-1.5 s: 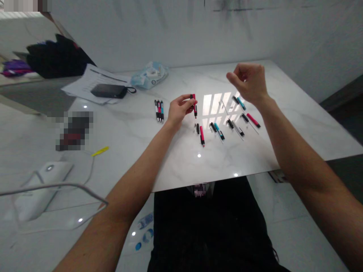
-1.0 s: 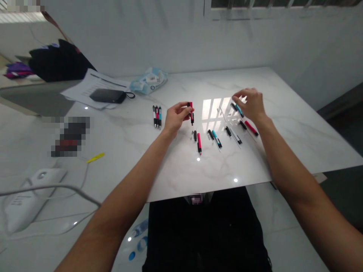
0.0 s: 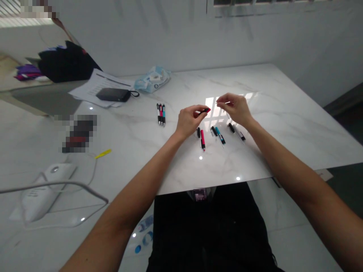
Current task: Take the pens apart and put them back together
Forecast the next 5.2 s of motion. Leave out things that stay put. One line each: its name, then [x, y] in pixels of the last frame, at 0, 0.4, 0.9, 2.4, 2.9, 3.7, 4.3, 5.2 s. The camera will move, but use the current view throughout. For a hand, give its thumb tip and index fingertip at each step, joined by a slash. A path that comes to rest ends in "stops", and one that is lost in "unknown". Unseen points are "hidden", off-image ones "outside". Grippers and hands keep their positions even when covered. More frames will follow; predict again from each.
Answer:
right hand: [217, 105]/[216, 103] [229, 100]/[226, 99] [234, 109]/[234, 108] [224, 110]/[221, 109] [225, 102]/[224, 93] [208, 113]/[211, 109] [209, 112]/[213, 107] [226, 97]/[230, 99]

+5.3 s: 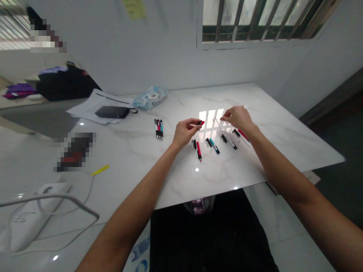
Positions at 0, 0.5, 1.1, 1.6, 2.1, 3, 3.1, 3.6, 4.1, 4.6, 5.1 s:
red pen barrel: [201, 123] [197, 121] [196, 123] [193, 125] [187, 118] [188, 126] [188, 126] [188, 126] [189, 128] [193, 126] [196, 129]
black pen grip section: hidden hidden hidden hidden hidden hidden hidden hidden hidden [189, 131] [195, 126]
thin pen refill: [218, 124] [216, 122] [201, 117] [198, 113] [192, 112] [197, 124] [197, 124] [197, 124] [198, 125] [198, 120] [202, 123]
left hand: [203, 127]/[202, 122] [199, 123]/[198, 119] [198, 124]/[197, 120] [196, 123]/[196, 119] [187, 122]/[191, 116] [193, 124]/[192, 127] [193, 124]/[192, 127] [193, 125]/[192, 127] [195, 126]/[195, 128] [192, 125]/[197, 116] [199, 123]/[203, 116]
right hand: [221, 119]/[223, 119] [220, 123]/[221, 117] [200, 107]/[203, 106] [203, 116]/[205, 111] [215, 121]/[213, 122] [210, 123]/[208, 122] [211, 125]/[208, 125] [204, 123]/[204, 119] [201, 126]/[200, 121] [201, 123]/[200, 117] [200, 125]/[197, 124]

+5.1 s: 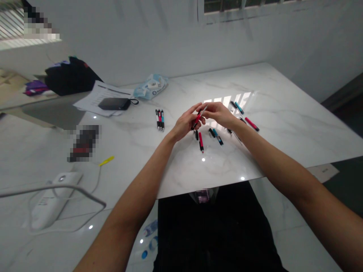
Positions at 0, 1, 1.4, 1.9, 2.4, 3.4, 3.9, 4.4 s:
red pen barrel: [197, 119] [189, 113] [188, 116] [186, 117] [190, 117] [192, 118] stops
black pen grip section: [196, 115] [207, 103] [208, 101] [205, 106] [201, 113] [200, 114] stops
left hand: [200, 112]/[205, 104] [194, 110]/[196, 116] [192, 115]/[194, 119] [191, 114]/[192, 120] [195, 117]/[197, 118] [197, 117]/[199, 121] [199, 117]/[200, 123] [201, 119]/[198, 124]
right hand: [200, 114]/[197, 113] [208, 104]/[207, 102] [209, 103]/[210, 101] [207, 108]/[206, 102] [202, 113]/[203, 108] [201, 115]/[202, 113] [201, 112]/[206, 118] [201, 116]/[203, 116]

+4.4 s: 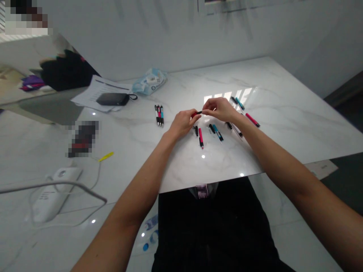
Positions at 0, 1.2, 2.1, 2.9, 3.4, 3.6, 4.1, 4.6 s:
red pen barrel: [193, 116] [195, 115] [193, 113] [191, 107] [170, 114] [161, 115] hidden hidden
left hand: [200, 115]/[198, 120] [197, 110]/[198, 119] [198, 111]/[196, 120] [195, 110]/[196, 96] [143, 94]/[151, 90] [139, 96]/[148, 93] [158, 100]/[162, 98] [177, 100]/[179, 101]
right hand: [200, 112]/[203, 112] [201, 111]/[205, 116] [202, 108]/[201, 111] [198, 109]/[199, 108] [177, 126]/[174, 126] [169, 127]/[166, 128] [193, 130]/[188, 118] [197, 132]/[191, 123]

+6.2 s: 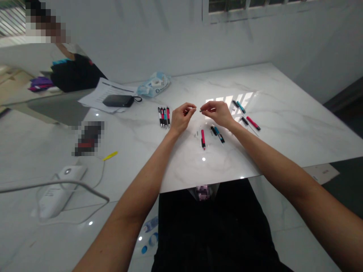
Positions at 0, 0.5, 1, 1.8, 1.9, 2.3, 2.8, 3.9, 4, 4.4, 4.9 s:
red pen barrel: [203, 138] [203, 138] [203, 138] [203, 138] [203, 138] [203, 138] [203, 138] [203, 138] [203, 138] [201, 139] [196, 116]
left hand: [197, 109]/[196, 109] [203, 113]/[198, 112] [204, 113]/[198, 112] [204, 114]/[200, 113] [205, 114]/[200, 113] [205, 114]/[200, 112] [204, 115]/[200, 113] [194, 108]/[193, 106] [193, 108]/[192, 106] [194, 108]/[192, 106] [198, 113]/[197, 115]
right hand: [201, 111]/[200, 110] [199, 110]/[201, 109] [199, 112]/[200, 112] [199, 111]/[201, 115] [199, 111]/[202, 117] [200, 111]/[202, 116] [201, 112]/[204, 118] [205, 142]/[199, 130] [203, 143]/[200, 128] [204, 147]/[197, 135] [198, 126]/[192, 107]

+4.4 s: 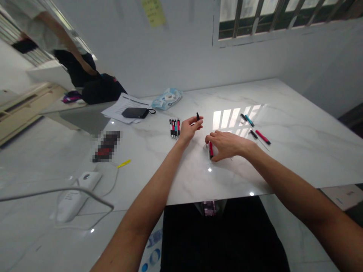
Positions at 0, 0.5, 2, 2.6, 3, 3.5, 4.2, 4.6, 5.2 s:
red pen barrel: [211, 150] [207, 128] [204, 124] [207, 120] [195, 119] [201, 119] [206, 122] [195, 120] hidden
black pen grip section: [198, 116] [203, 120] [206, 123] [205, 118] [192, 114] [200, 116] [204, 118] [192, 113] hidden
thin pen refill: hidden [209, 148] [209, 148] [209, 148] [206, 150] [220, 115] [208, 109] [194, 101] hidden
small pen spring: [205, 145] [205, 145] [205, 145] [205, 145] [205, 145] [205, 145] [205, 145] [205, 145] [217, 113]
left hand: [205, 121]/[203, 118] [209, 126]/[207, 127] [206, 125]/[209, 125] [208, 121]/[209, 122] [195, 115]/[197, 115] [204, 119]/[203, 118] [208, 121]/[207, 118] [198, 115]/[196, 109] unknown
right hand: [213, 159]/[207, 146] [208, 138]/[203, 120] [216, 114]/[214, 116] [211, 121]/[212, 120] [208, 150]/[206, 154] [217, 112]/[212, 112] [207, 126]/[205, 119] [203, 143]/[200, 144] [215, 118]/[214, 117]

